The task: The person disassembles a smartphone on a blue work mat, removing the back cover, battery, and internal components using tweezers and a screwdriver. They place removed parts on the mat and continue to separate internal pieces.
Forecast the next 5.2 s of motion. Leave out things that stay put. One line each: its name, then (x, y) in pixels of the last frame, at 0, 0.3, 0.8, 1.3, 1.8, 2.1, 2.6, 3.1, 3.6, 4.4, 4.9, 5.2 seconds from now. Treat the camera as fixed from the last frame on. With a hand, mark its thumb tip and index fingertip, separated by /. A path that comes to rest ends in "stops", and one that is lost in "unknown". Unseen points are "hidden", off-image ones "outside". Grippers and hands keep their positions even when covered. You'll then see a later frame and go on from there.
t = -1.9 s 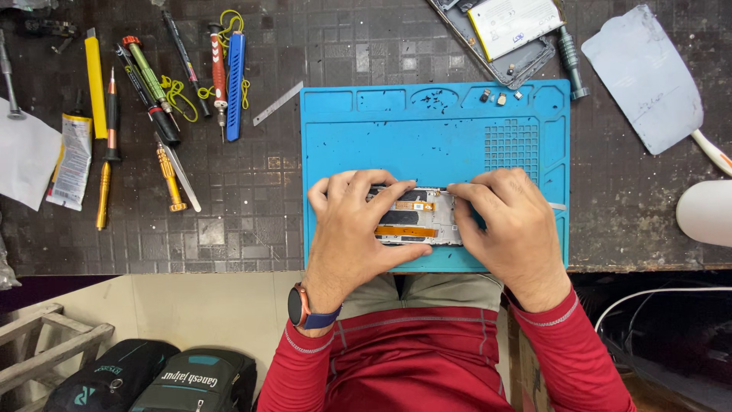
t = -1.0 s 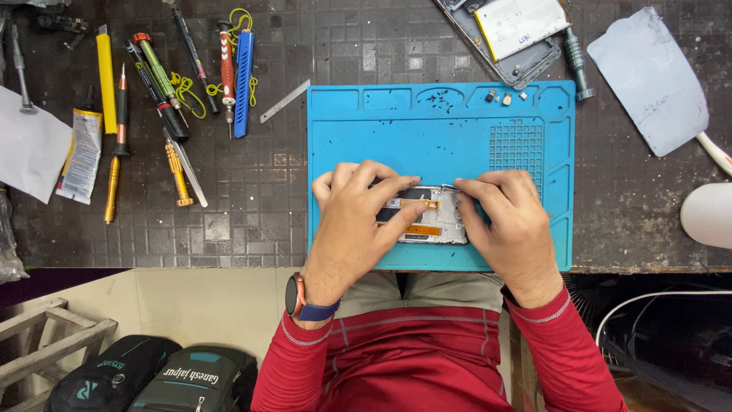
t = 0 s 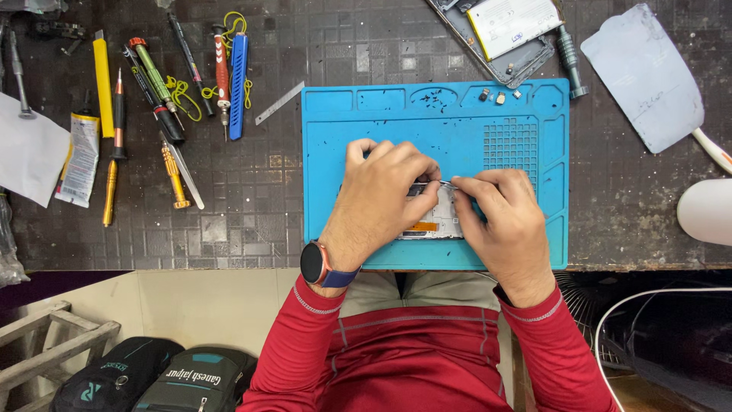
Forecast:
silver tweezers: (494, 189) (495, 189) (497, 190) (497, 189) (494, 192) (495, 194) (495, 193) (491, 192) (491, 191) (495, 188) (504, 183) (513, 183)
right hand: (459, 195)/(460, 181) (460, 195)/(462, 181) (459, 193)/(461, 179) (461, 193)/(463, 176) (462, 194)/(463, 183) (460, 193)/(459, 183) (457, 194)/(457, 183) (462, 193)/(461, 184) (465, 191)/(466, 184) (473, 188)/(475, 179) (479, 184)/(477, 171) (482, 185)/(479, 172)

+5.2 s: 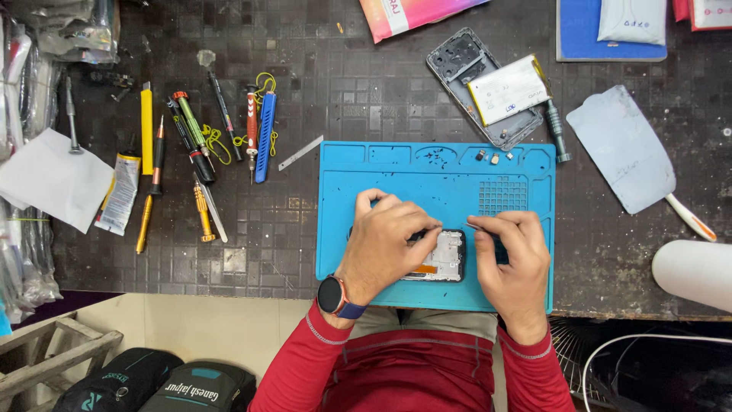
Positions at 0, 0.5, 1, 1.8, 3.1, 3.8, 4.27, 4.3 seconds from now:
phone screen and frame assembly: (430, 260) (426, 259) (413, 246) (425, 253) (419, 260) stops
silver tweezers: (508, 230) (521, 234) (568, 238) (630, 226) (540, 275) (536, 268) (527, 271) (527, 271)
left hand: (437, 233)/(434, 230) (432, 235)/(430, 225) (419, 280)/(407, 218) (423, 264)/(423, 236) (405, 258)/(389, 239) stops
right hand: (480, 230)/(477, 218) (490, 233)/(489, 224) (618, 255)/(612, 243) (594, 244)/(602, 225) (494, 269)/(508, 257) stops

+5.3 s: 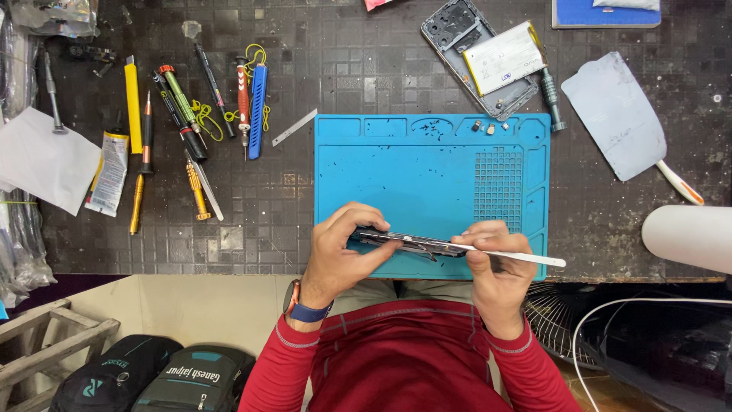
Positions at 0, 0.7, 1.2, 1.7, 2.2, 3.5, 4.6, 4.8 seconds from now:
silver tweezers: (501, 253) (494, 253) (491, 254) (481, 255) (480, 253) (480, 227) stops
right hand: (470, 253)/(481, 243) (460, 252)/(472, 244) (454, 251)/(465, 244) (444, 249)/(456, 244) (442, 248)/(454, 243) (451, 228)/(458, 229) (457, 225)/(465, 226) (460, 226)/(468, 226)

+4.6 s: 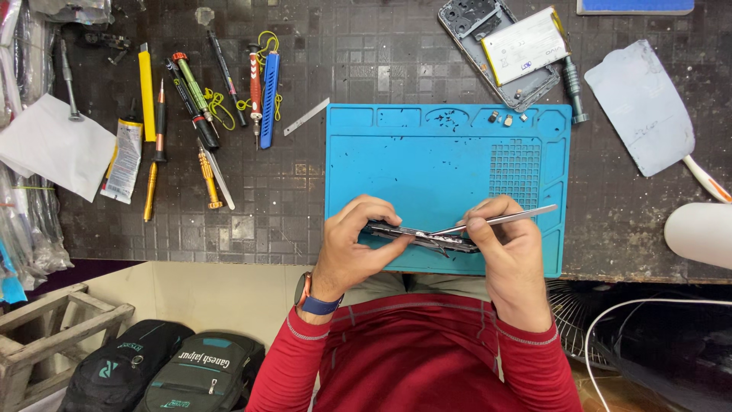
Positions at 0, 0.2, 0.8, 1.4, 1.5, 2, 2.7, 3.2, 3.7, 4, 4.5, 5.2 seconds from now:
silver tweezers: (495, 221) (496, 222) (497, 244) (502, 250) (502, 249) (504, 247) (513, 240) (534, 241) (554, 205) (572, 186) (458, 106) (452, 107)
thin black flex cable: hidden hidden hidden hidden hidden hidden hidden (472, 229) (488, 189) (495, 169) (397, 114) (397, 104)
right hand: (469, 219)/(477, 221) (472, 221)/(480, 221) (465, 242)/(479, 238) (464, 243)/(481, 242) (466, 244)/(482, 243) (469, 244)/(484, 241) (490, 244)/(501, 235) (516, 244)/(520, 239) (535, 198)/(539, 200) (541, 176)/(549, 182) (428, 113)/(434, 105) (422, 110)/(428, 100)

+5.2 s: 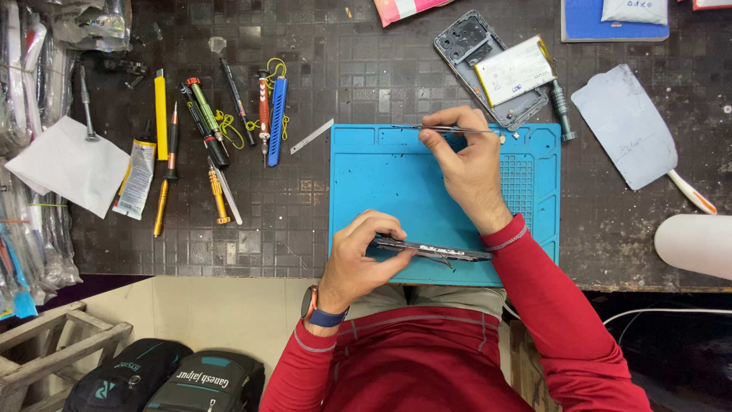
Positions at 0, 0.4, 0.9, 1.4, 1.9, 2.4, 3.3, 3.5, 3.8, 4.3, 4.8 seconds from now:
phone screen and frame assembly: (430, 250) (429, 249) (429, 250) (430, 250) (430, 250) (431, 250) (431, 249) (428, 236) (431, 225) stops
silver tweezers: (451, 129) (451, 128) (456, 127) (459, 125) (459, 126) (448, 130) (589, 181) (581, 216) (579, 226) (568, 225) (570, 226)
left hand: (411, 250)/(397, 234) (411, 249)/(397, 233) (410, 250)/(397, 233) (411, 249)/(398, 233) (411, 248)/(397, 232) (412, 248)/(398, 232) (411, 248)/(395, 231) (411, 239)/(395, 219) (416, 224)/(399, 197) (441, 260)/(421, 198) (436, 260)/(417, 208)
right hand: (422, 132)/(428, 123) (425, 131)/(431, 121) (429, 129)/(435, 120) (434, 125)/(444, 120) (435, 125)/(443, 122) (429, 132)/(433, 128) (559, 175)/(565, 171) (562, 210)/(562, 204) (564, 218)/(567, 212) (551, 217)/(554, 212) (553, 217)/(557, 212)

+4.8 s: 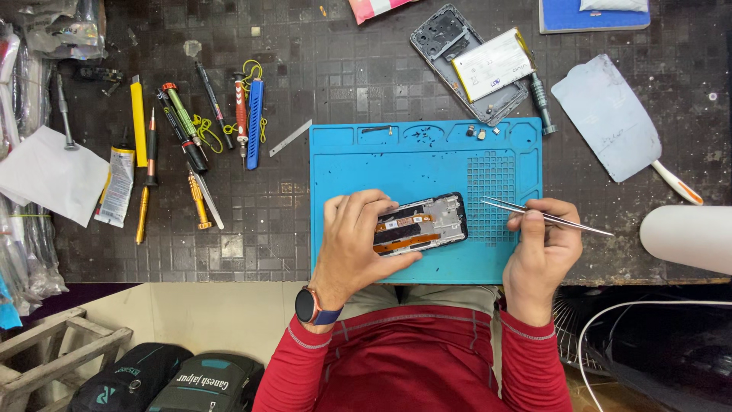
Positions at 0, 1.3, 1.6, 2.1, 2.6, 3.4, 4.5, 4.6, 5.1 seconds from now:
phone screen and frame assembly: (411, 225) (308, 215) (293, 209) (293, 203) (416, 206) (404, 222) (405, 227) stops
left hand: (415, 257)/(392, 206) (291, 242)/(337, 196) (253, 221)/(323, 190) (275, 236)/(322, 189) (415, 248)/(388, 190) (399, 248)/(397, 198) (417, 259)/(404, 201) (418, 259)/(404, 201) (416, 260)/(400, 207)
right hand: (531, 209)/(534, 204) (531, 208)/(535, 203) (531, 209)/(534, 203) (531, 208)/(535, 203) (534, 208)/(537, 203) (520, 211)/(520, 207) (522, 210)/(522, 207) (536, 210)/(524, 212) (571, 225)/(525, 233)

